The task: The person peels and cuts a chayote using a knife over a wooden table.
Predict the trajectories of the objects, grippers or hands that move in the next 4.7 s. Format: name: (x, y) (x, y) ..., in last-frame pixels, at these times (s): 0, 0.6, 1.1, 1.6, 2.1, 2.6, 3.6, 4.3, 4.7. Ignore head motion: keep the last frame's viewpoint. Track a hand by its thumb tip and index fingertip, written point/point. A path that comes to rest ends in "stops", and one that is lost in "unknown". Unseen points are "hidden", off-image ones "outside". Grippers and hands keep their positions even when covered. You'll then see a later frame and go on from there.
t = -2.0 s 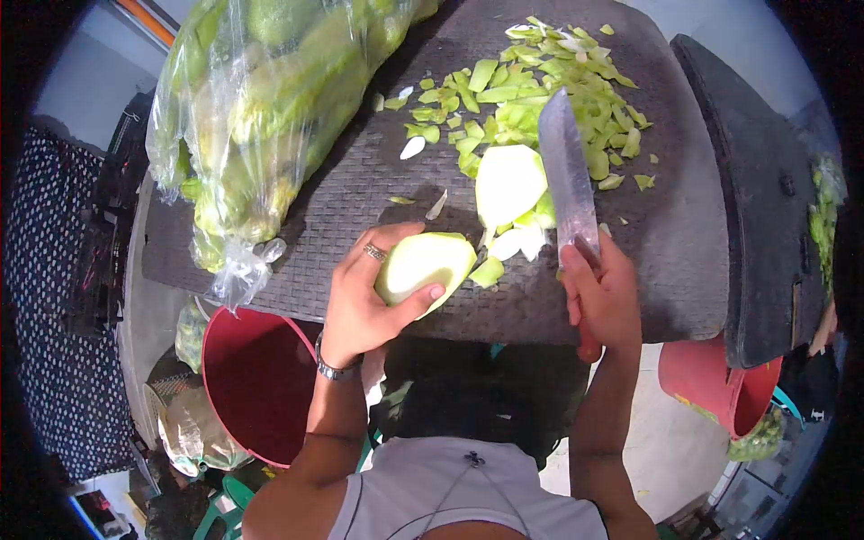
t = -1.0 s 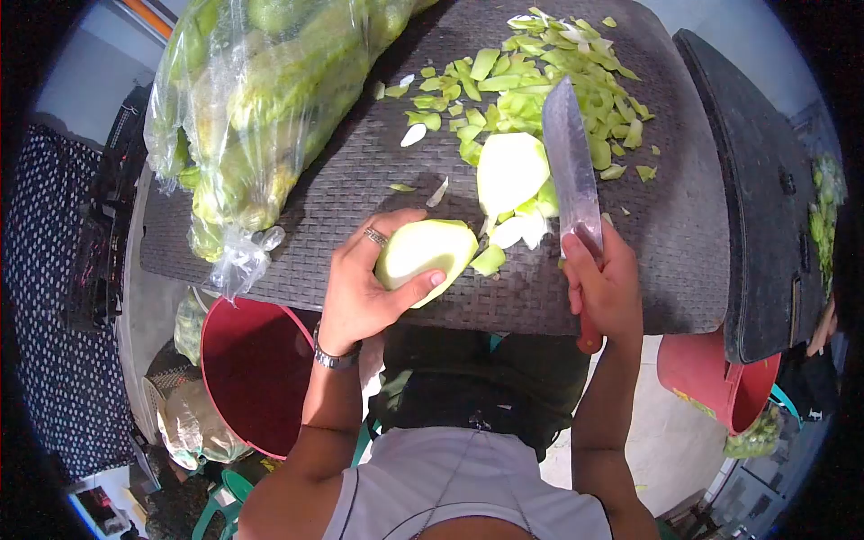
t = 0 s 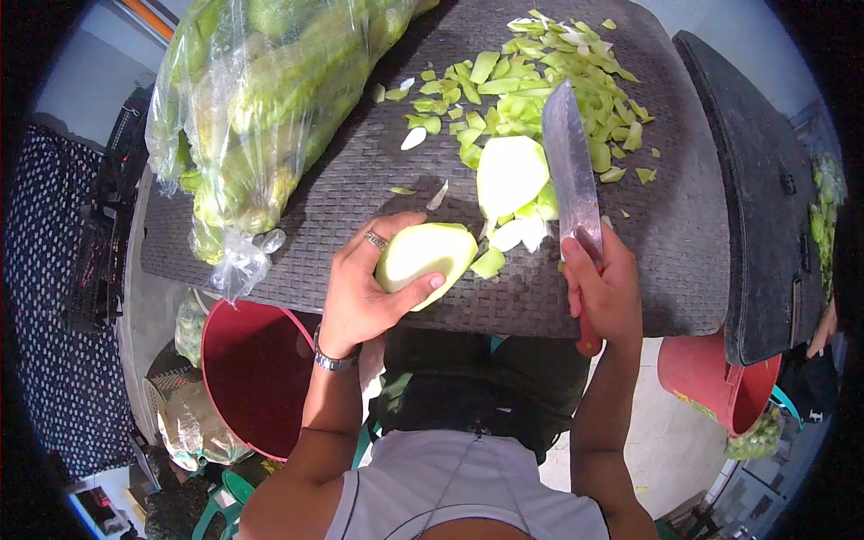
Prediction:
peeled chayote half: (439, 268) (452, 276) (448, 149) (481, 63) (492, 110) (506, 97) (547, 165) (491, 112) (489, 105)
large knife with red-brown handle: (576, 202) (574, 201) (600, 184) (578, 73) (537, 53) (487, 127) (537, 60) (576, 78) (554, 92)
right hand: (567, 239)/(567, 248) (563, 242)/(561, 238) (580, 232)/(575, 219) (536, 94)/(544, 112) (532, 111)/(568, 113) (497, 172)/(535, 85) (566, 97)/(553, 92) (583, 86)/(572, 94) (523, 117)/(513, 122)

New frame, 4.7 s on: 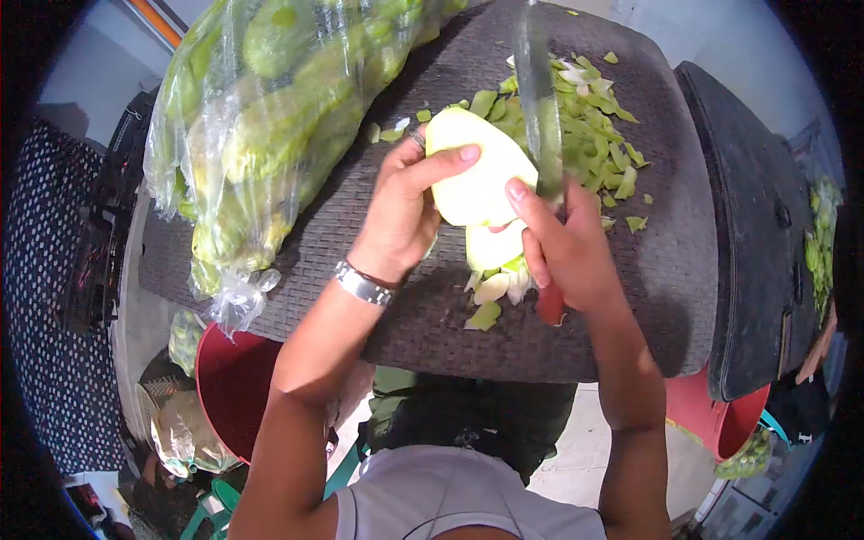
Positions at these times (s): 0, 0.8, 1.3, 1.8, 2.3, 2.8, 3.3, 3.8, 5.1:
peeled chayote half: (479, 167) (392, 140) (415, 147) (441, 161) (453, 167) (456, 171) (469, 171) (439, 160) (427, 172)
large knife with red-brown handle: (545, 155) (500, 223) (512, 240) (514, 258) (509, 253) (517, 256) (525, 264) (536, 250) (476, 251)
left hand: (465, 144)/(477, 134) (353, 105)/(399, 97) (375, 105)/(423, 102) (414, 113)/(460, 124) (430, 119)/(481, 137) (434, 120)/(481, 138) (449, 135)/(495, 145) (381, 114)/(441, 111) (369, 131)/(420, 133)
right hand: (511, 186)/(503, 183) (505, 248)/(500, 161) (519, 272)/(519, 187) (515, 284)/(519, 209) (509, 283)/(516, 201) (523, 294)/(523, 216) (529, 304)/(536, 223) (546, 298)/(550, 224) (498, 310)/(482, 242)

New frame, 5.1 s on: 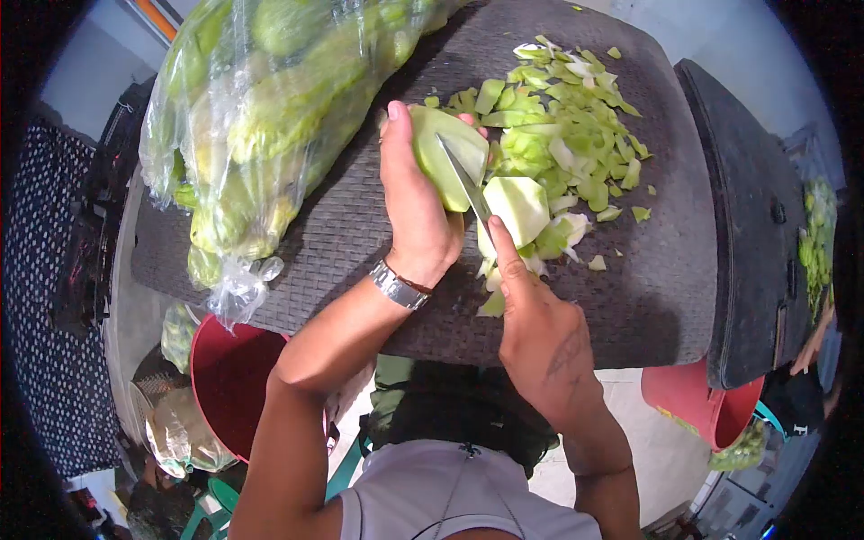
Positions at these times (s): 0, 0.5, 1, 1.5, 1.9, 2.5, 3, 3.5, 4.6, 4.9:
peeled chayote half: (447, 155) (452, 147) (471, 151) (453, 139) (462, 142) (456, 142) (461, 142) (476, 148) (442, 146) (441, 147)
large knife with red-brown handle: (494, 236) (564, 234) (539, 144) (579, 145) (598, 169) (561, 259) (553, 264) (525, 264) (493, 258) (489, 254)
left hand: (389, 110)/(439, 116) (426, 99)/(457, 109) (452, 104)/(478, 110) (416, 95)/(460, 98) (439, 101)/(476, 107) (428, 95)/(465, 100) (428, 93)/(466, 100) (450, 96)/(501, 116) (382, 105)/(443, 112) (388, 109)/(422, 113)
right hand: (516, 296)/(502, 227) (569, 275)/(572, 217) (490, 185)/(539, 155) (563, 136)/(577, 125) (589, 173)/(592, 161) (571, 294)/(578, 220) (564, 302)/(566, 225) (545, 297)/(541, 220) (533, 347)/(496, 263) (523, 347)/(491, 260)

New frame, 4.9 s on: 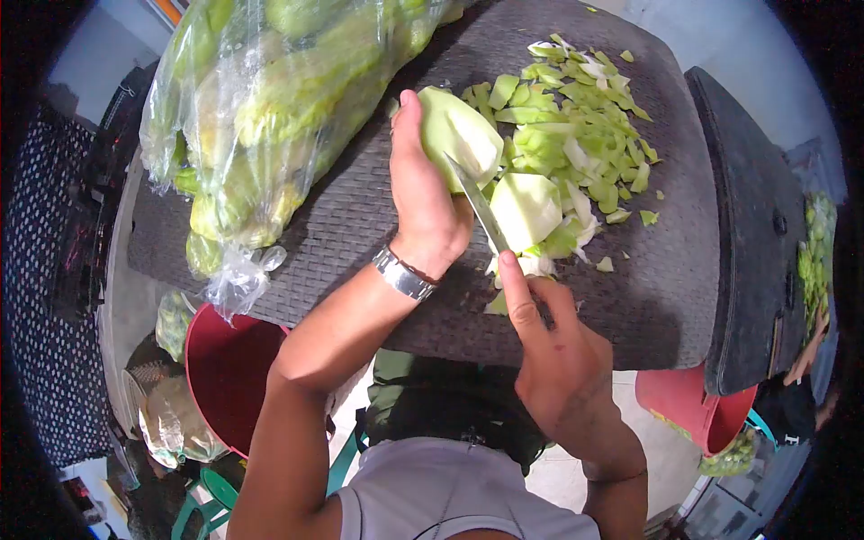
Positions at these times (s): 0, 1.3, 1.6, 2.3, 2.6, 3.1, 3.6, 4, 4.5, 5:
peeled chayote half: (458, 139) (467, 134) (471, 135) (475, 135) (465, 136) (490, 150) (495, 156) (498, 159) (491, 156) (483, 146)
large knife with red-brown handle: (504, 251) (510, 236) (508, 242) (555, 258) (552, 254) (573, 261) (568, 262) (557, 264) (554, 266) (531, 250)
left hand: (405, 97)/(439, 104) (417, 96)/(444, 87) (418, 97)/(443, 85) (422, 86)/(457, 84) (419, 84)/(461, 89) (471, 95)/(510, 111) (483, 100)/(521, 116) (483, 104)/(526, 125) (472, 97)/(514, 115) (444, 93)/(483, 102)
right hand: (533, 346)/(507, 257) (541, 322)/(520, 244) (546, 336)/(524, 257) (563, 311)/(568, 231) (573, 306)/(576, 232) (589, 292)/(603, 225) (578, 290)/(590, 227) (560, 298)/(575, 234) (561, 304)/(572, 239) (560, 312)/(553, 249)

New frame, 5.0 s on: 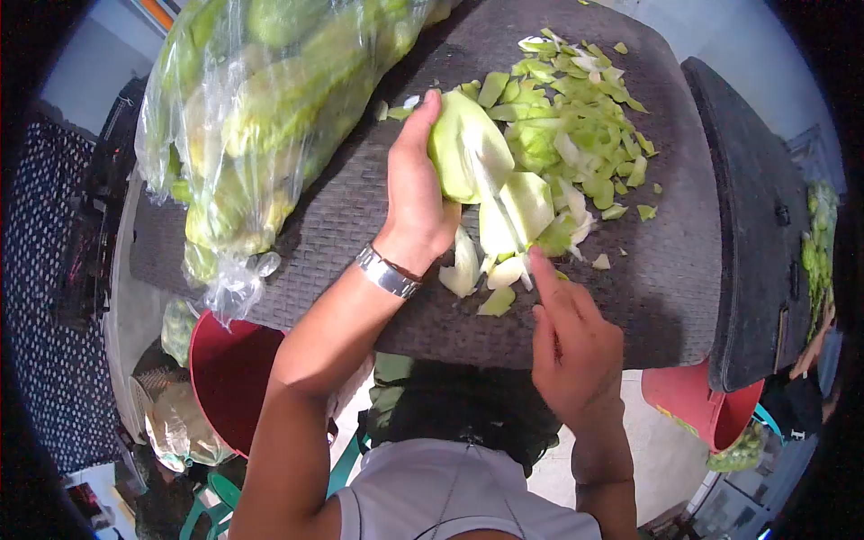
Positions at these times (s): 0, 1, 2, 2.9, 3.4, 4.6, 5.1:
peeled chayote half: (468, 146) (457, 144) (461, 148) (473, 153) (480, 154) (470, 156) (480, 163)
large knife with red-brown handle: (520, 250) (491, 243) (513, 256) (553, 244) (560, 230) (547, 256) (526, 254)
left hand: (425, 94)/(467, 101) (400, 110)/(430, 100) (452, 94)/(488, 101) (442, 95)/(487, 109) (472, 106)/(508, 114) (458, 102)/(496, 110) (466, 106)/(511, 129)
right hand: (552, 312)/(541, 249) (528, 332)/(504, 254) (542, 316)/(527, 246) (563, 290)/(571, 219) (567, 289)/(582, 215) (559, 302)/(569, 236) (535, 299)/(544, 240)

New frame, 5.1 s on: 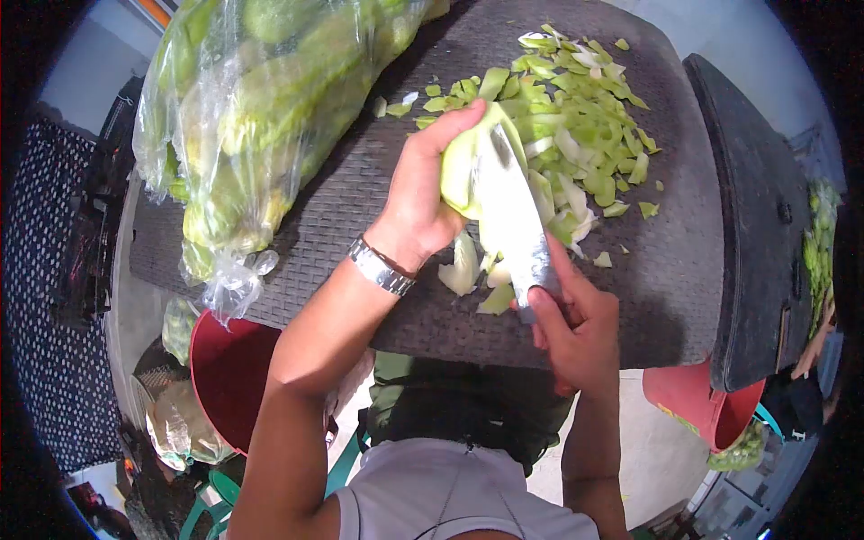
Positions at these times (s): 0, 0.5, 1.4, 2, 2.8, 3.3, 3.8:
peeled chayote half: (479, 159) (494, 171) (506, 183) (485, 163) (475, 156) (481, 159) (474, 151)
large knife with red-brown handle: (527, 251) (578, 231) (561, 144) (648, 172) (546, 270) (540, 275) (538, 258)
pale sliver of chayote core: hidden hidden (576, 180) (623, 227) (629, 248) stops
left hand: (464, 101)/(511, 124) (484, 108)/(524, 135) (509, 123)/(532, 144) (465, 102)/(504, 121) (467, 97)/(495, 112) (466, 97)/(512, 123) (450, 88)/(504, 104)
right hand: (535, 297)/(544, 237) (566, 267)/(593, 215) (542, 163)/(556, 142) (646, 187)/(654, 162) (557, 299)/(563, 224) (543, 298)/(548, 227) (564, 299)/(561, 232)

